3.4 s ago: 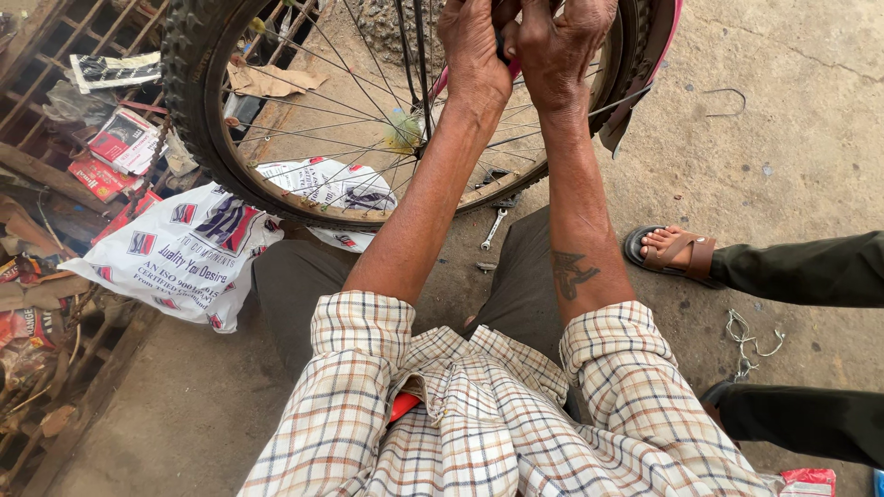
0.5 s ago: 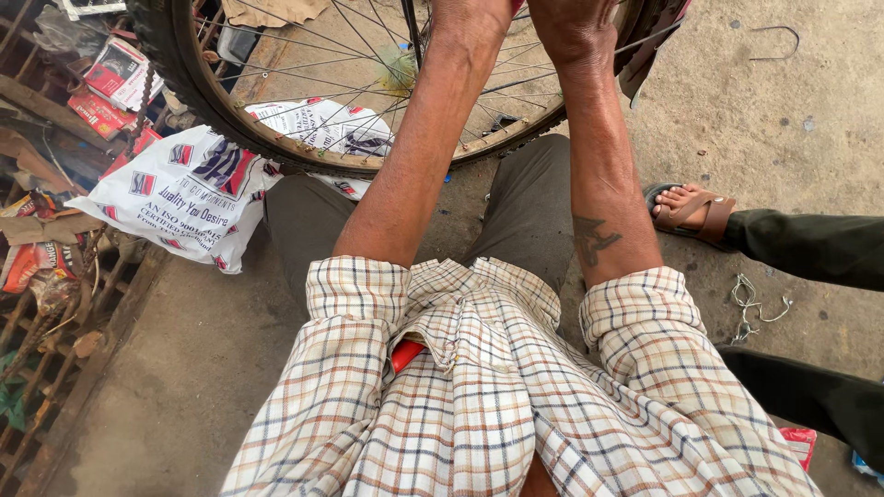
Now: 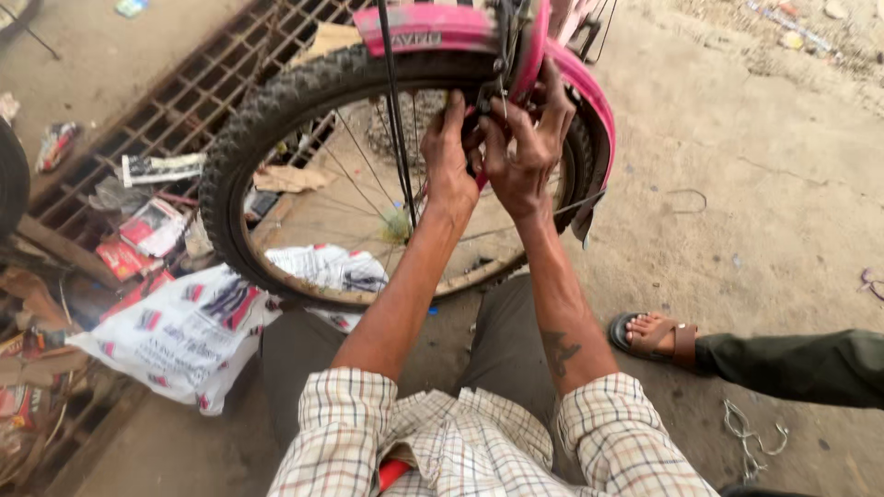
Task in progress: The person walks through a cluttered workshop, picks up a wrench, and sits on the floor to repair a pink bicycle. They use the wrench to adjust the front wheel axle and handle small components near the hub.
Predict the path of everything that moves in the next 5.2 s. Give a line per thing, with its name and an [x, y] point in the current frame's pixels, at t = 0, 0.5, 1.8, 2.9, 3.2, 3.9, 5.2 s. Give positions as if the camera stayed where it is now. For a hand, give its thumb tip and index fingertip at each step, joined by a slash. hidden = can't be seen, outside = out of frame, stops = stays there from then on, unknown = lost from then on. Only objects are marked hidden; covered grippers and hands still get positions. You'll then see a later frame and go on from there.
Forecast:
left hand: [453, 100]/[465, 104] [463, 98]/[472, 103] [455, 107]/[496, 113] [461, 109]/[490, 127] [462, 105]/[487, 101] [462, 106]/[491, 129] [462, 106]/[491, 127]

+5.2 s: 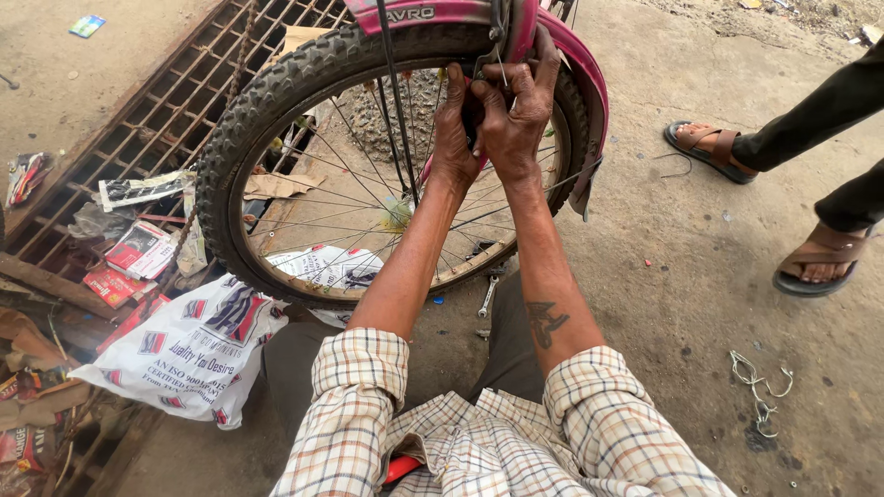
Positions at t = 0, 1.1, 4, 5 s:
small silver wrench: [488, 297] [488, 297] [485, 285] [497, 90]
left hand: [449, 78]/[480, 97] [451, 82]/[502, 77] [460, 100]/[486, 100] [445, 67]/[494, 74]
right hand: [483, 80]/[488, 73] [540, 304]/[538, 297] [494, 282]/[497, 283] [526, 107]/[526, 100]

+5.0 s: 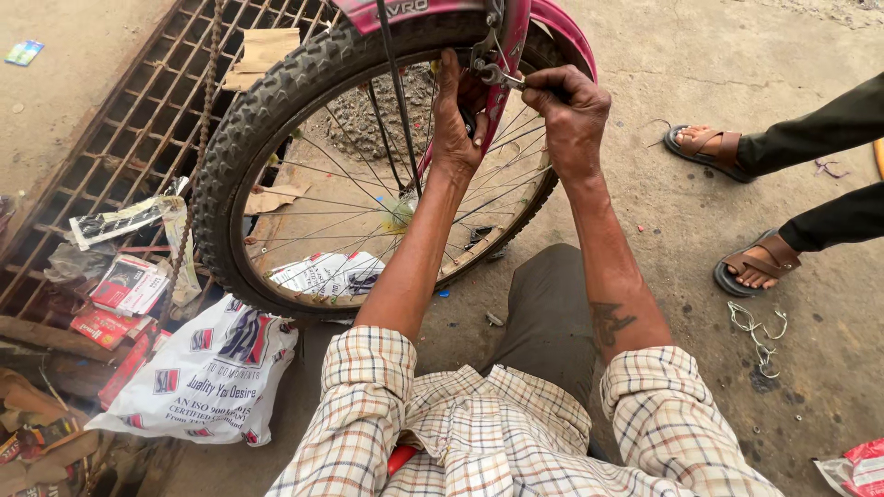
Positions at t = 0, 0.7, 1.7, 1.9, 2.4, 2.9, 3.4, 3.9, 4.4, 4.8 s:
small silver wrench: [510, 80] [507, 68] [526, 85] [504, 69] [508, 53] [507, 56] [508, 72] [510, 72] [512, 71] [539, 167]
left hand: [444, 60]/[491, 62] [443, 59]/[484, 64] [440, 61]/[487, 62] [444, 58]/[492, 68] [451, 57]/[499, 58] [456, 62]/[492, 59] [443, 66]/[488, 68] [450, 66]/[474, 54] [368, 126]/[378, 118] [230, 158]/[216, 181]
right hand: [527, 92]/[528, 85] [528, 73]/[523, 72] [534, 99]/[532, 93] [526, 68]/[526, 70] [535, 45]/[542, 38] [542, 47]/[548, 47] [538, 67]/[537, 79] [532, 73]/[531, 85] [537, 70]/[539, 81] [545, 175]/[543, 165]

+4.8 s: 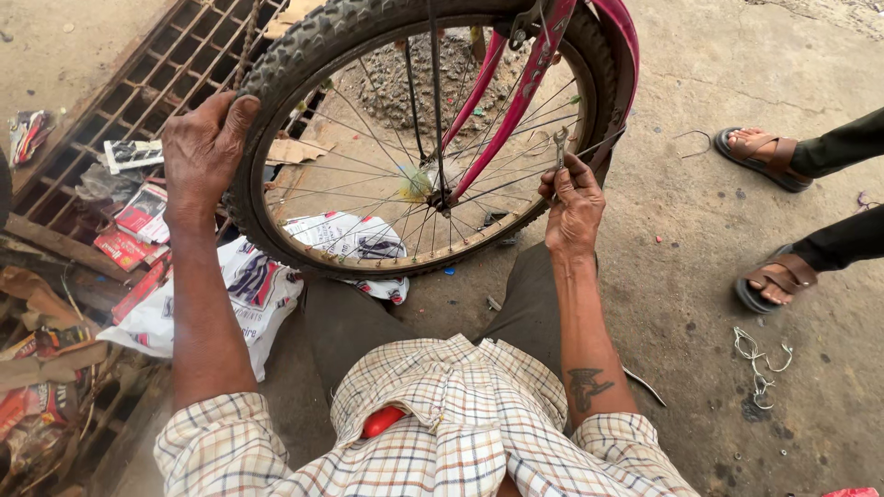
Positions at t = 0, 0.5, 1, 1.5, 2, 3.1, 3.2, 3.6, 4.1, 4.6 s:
small silver wrench: [559, 155] [587, 130] [736, 193] [717, 190] [784, 188] [775, 200] [776, 201] [523, 264] [466, 310] [466, 310]
pink bicycle: [425, 133] [438, 197] [546, 196] [559, 165] [556, 175] [548, 160] [550, 159] [551, 160] [548, 182] [548, 182]
small black brake pad: hidden hidden hidden hidden hidden hidden hidden hidden [461, 207] [473, 234]
left hand: [257, 98]/[241, 121] [357, 231]/[312, 194] [611, 360]/[607, 279] [570, 201]/[575, 200] [407, 31]/[417, 9] [558, 44]/[519, 67] [559, 44]/[519, 66] [559, 41]/[525, 46] [425, 156]/[467, 154] [495, 233]/[509, 222]
right hand: [565, 165]/[564, 153] [592, 137]/[595, 126] [730, 203]/[741, 192] [724, 205]/[731, 200] [767, 185]/[774, 176] [760, 213]/[768, 205] [762, 213]/[770, 205] [544, 276]/[532, 271] [507, 254]/[503, 244] [494, 265]/[501, 265]

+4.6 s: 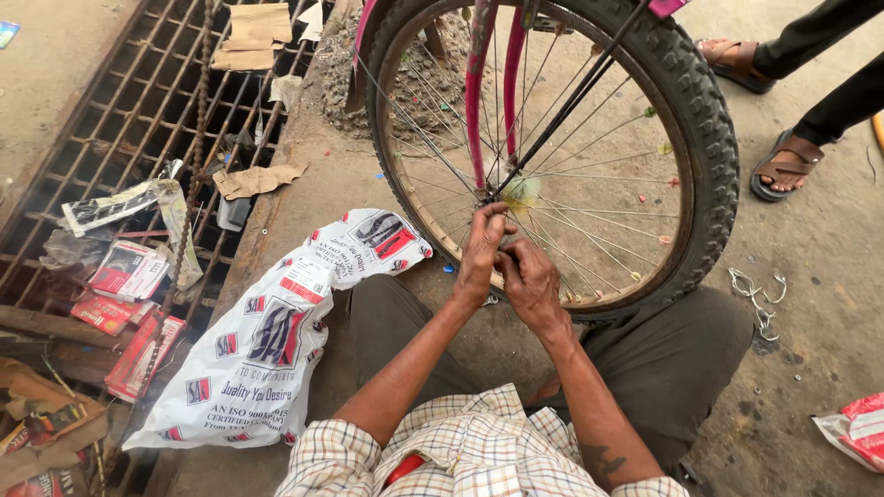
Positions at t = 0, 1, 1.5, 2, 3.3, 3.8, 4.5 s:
small black brake pad: [471, 227] [497, 268] [487, 274] [483, 272] [490, 274] [484, 253] [479, 237]
left hand: [494, 221]/[503, 208] [498, 257]/[498, 247] [494, 258]/[490, 251] [493, 260]/[487, 250] [494, 259]/[487, 249] [486, 242]/[487, 245] [470, 233]/[469, 218]
right hand: [498, 254]/[505, 253] [507, 261]/[504, 257] [501, 266]/[498, 262] [498, 266]/[494, 261] [501, 267]/[499, 260] [523, 267]/[521, 264] [506, 247]/[503, 240]

